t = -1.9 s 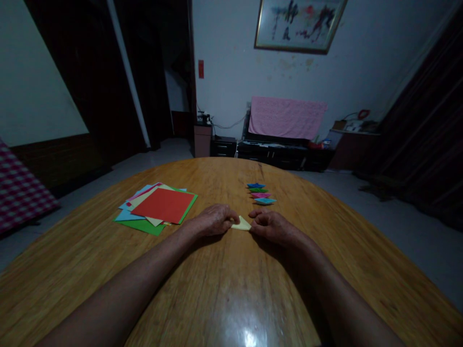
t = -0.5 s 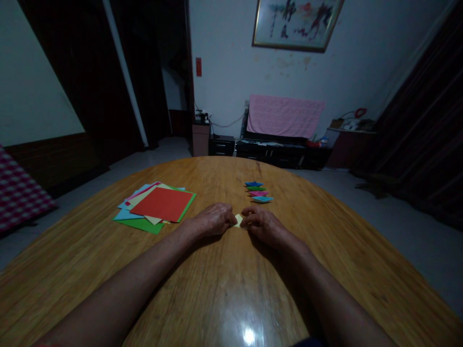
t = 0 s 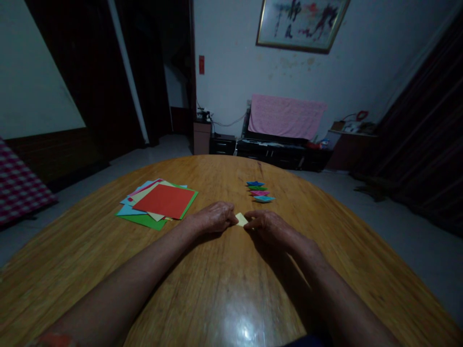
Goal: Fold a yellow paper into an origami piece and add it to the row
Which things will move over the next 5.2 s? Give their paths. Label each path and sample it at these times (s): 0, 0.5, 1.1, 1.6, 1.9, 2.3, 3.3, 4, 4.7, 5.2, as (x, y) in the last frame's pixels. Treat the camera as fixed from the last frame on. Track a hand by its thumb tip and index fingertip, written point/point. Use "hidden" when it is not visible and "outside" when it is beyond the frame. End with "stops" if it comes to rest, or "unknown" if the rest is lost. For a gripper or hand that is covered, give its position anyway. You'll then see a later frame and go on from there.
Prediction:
folded yellow paper: (241, 220) (238, 219) (238, 219) (237, 220) (236, 220) (237, 219) (235, 222) (237, 226) (240, 209) (243, 204)
left hand: (231, 221)/(231, 229) (230, 220)/(234, 226) (235, 220)/(233, 220) (226, 220)/(224, 221) (222, 218)/(220, 222) (231, 219)/(223, 219) (229, 218)/(228, 223) (233, 224)/(235, 223) (238, 207)/(238, 196) (241, 205)/(240, 199)
right hand: (250, 228)/(243, 231) (248, 219)/(240, 220) (245, 222)/(238, 222) (246, 222)/(239, 221) (246, 222)/(239, 222) (246, 222)/(238, 222) (244, 219)/(241, 218) (239, 232)/(239, 223) (244, 207)/(245, 197) (247, 202)/(245, 194)

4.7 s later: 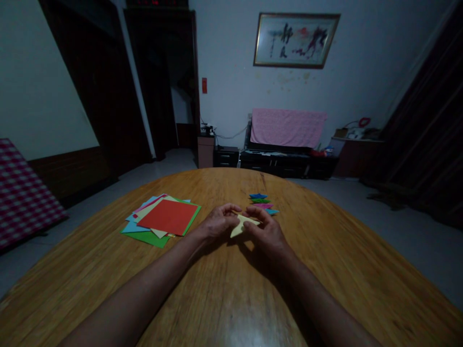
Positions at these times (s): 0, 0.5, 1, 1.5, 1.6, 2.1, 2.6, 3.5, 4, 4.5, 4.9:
left hand: (240, 222)/(240, 211) (243, 221)/(242, 214) (244, 222)/(244, 215) (245, 222)/(245, 217) (245, 223)/(245, 217) (245, 226)/(245, 220) (251, 229)/(245, 223) (245, 231)/(244, 225) (247, 230)/(248, 226) (234, 223)/(242, 219) (235, 226)/(245, 221)
right hand: (246, 223)/(247, 212) (249, 218)/(246, 209) (251, 216)/(245, 209) (253, 215)/(248, 210) (253, 215)/(248, 211) (253, 216)/(248, 211) (250, 217)/(246, 214) (247, 222)/(240, 220) (249, 223)/(240, 220) (242, 225)/(242, 213) (239, 224)/(237, 220)

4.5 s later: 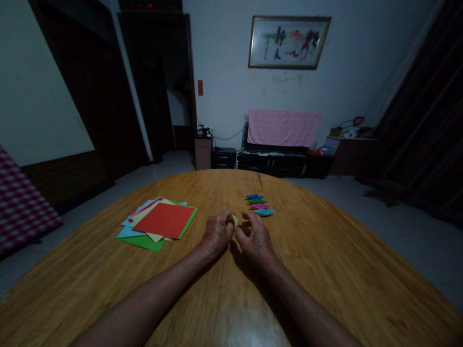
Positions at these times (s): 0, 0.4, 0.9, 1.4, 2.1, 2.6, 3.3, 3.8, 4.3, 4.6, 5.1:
folded yellow paper: (234, 224) (236, 224) (239, 236) (233, 239) (232, 240) (231, 243) (233, 235) (233, 236) (236, 238) (237, 237) (239, 234)
left hand: (231, 224)/(238, 220) (232, 227)/(241, 222) (234, 232)/(237, 233) (225, 237)/(229, 237) (227, 241)/(229, 244) (227, 243)/(228, 239) (231, 233)/(233, 237) (231, 233)/(233, 236) (236, 231)/(231, 238) (236, 231)/(235, 232) (239, 228)/(235, 231)
right hand: (238, 226)/(238, 214) (236, 225)/(234, 221) (244, 233)/(237, 231) (241, 238)/(238, 238) (238, 238)/(239, 240) (236, 244)/(235, 238) (234, 234)/(234, 236) (236, 232)/(230, 237) (239, 229)/(233, 230) (238, 228)/(233, 226) (239, 227)/(241, 231)

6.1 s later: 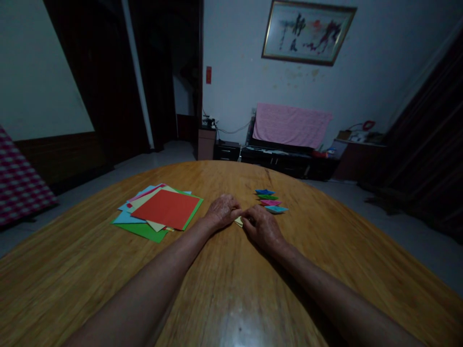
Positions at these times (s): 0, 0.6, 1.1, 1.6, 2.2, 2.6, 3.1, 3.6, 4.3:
left hand: (242, 211)/(237, 212) (239, 212)/(236, 212) (233, 214)/(237, 214) (232, 214)/(237, 214) (233, 214)/(239, 216) (237, 221)/(239, 215) (236, 220)/(239, 216) (241, 224)/(239, 216) (240, 224)/(239, 217)
right hand: (244, 219)/(244, 221) (245, 225)/(238, 226) (241, 227)/(236, 226) (241, 230)/(236, 230) (249, 228)/(239, 227) (249, 230)/(239, 230) (248, 233)/(240, 235) (251, 230)/(241, 229) (252, 227)/(243, 225)

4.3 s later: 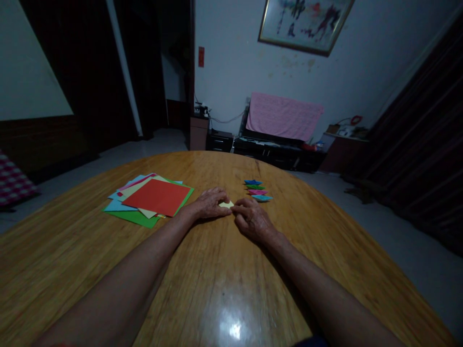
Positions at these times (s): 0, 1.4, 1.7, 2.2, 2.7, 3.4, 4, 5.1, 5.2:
folded yellow paper: (227, 205) (231, 197) (231, 196) (240, 198) stops
left hand: (229, 211)/(228, 204) (231, 191)/(229, 190) (230, 190)/(229, 189) (237, 199)/(238, 192) (238, 201)/(240, 196) (238, 197)/(238, 197) (231, 198)/(241, 187) (231, 200)/(234, 201) (231, 199)/(232, 200)
right hand: (239, 213)/(231, 212) (239, 198)/(237, 192) (236, 201)/(232, 193) (239, 198)/(238, 195) (241, 201)/(239, 193) (239, 196)/(234, 191) (238, 198)/(234, 195) (236, 201)/(238, 193) (238, 199)/(238, 193)

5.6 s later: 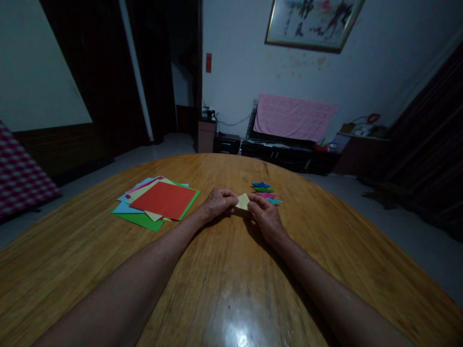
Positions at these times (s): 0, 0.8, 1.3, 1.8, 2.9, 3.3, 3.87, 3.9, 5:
folded yellow paper: (242, 202) (240, 203) (241, 202) (242, 200) (246, 200) (241, 204) (242, 200) (243, 200) (243, 215)
left hand: (238, 202)/(238, 202) (237, 198)/(237, 195) (236, 197)/(237, 193) (236, 198)/(236, 194) (246, 202)/(247, 193) (239, 200)/(241, 197) (245, 199)/(242, 194) (245, 200)/(243, 194) (240, 209)/(243, 211)
right hand: (248, 203)/(244, 197) (238, 209)/(246, 189) (240, 207)/(245, 190) (245, 203)/(249, 190) (251, 200)/(252, 191) (238, 210)/(241, 193) (239, 207)/(238, 199) (240, 207)/(238, 199) (248, 211)/(246, 211)

